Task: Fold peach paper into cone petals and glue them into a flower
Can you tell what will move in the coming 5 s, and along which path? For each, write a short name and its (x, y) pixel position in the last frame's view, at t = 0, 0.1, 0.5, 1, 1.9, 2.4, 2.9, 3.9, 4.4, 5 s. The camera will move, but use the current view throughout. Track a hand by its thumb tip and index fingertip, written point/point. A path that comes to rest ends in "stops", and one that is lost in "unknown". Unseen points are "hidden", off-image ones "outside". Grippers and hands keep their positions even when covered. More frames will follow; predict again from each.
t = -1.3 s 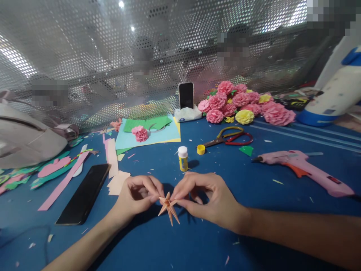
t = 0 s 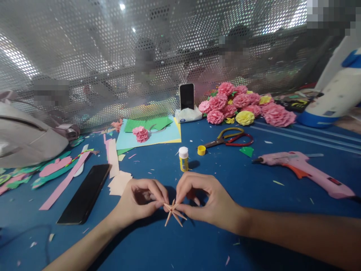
peach folded paper flower: (173, 212) (172, 212) (171, 213) (171, 205) (171, 221) (175, 235) (176, 247) (169, 199) (169, 194) (172, 202)
left hand: (164, 203)/(164, 204) (164, 203)/(164, 205) (166, 203)/(165, 205) (168, 202)/(169, 195) (174, 217)/(171, 216) (179, 230)/(176, 227) (178, 244)/(174, 234) (163, 192)/(173, 189) (171, 199)/(173, 191) (171, 203)/(174, 201)
right hand: (175, 207)/(179, 204) (174, 209)/(178, 204) (174, 211)/(173, 211) (177, 202)/(175, 207) (178, 218)/(176, 218) (180, 230)/(182, 228) (178, 245)/(186, 238) (176, 198)/(180, 198) (177, 197)/(179, 196) (175, 197)/(175, 192)

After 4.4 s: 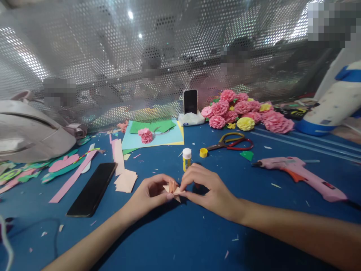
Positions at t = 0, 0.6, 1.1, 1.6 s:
peach folded paper flower: (174, 190) (176, 198) (176, 189) (176, 191)
left hand: (175, 195)/(177, 188) (176, 198)/(178, 197) (176, 191)/(178, 187) (181, 196)/(179, 186)
right hand: (181, 193)/(183, 192) (180, 193)/(180, 188) (178, 197)/(182, 184) (179, 188)/(180, 189)

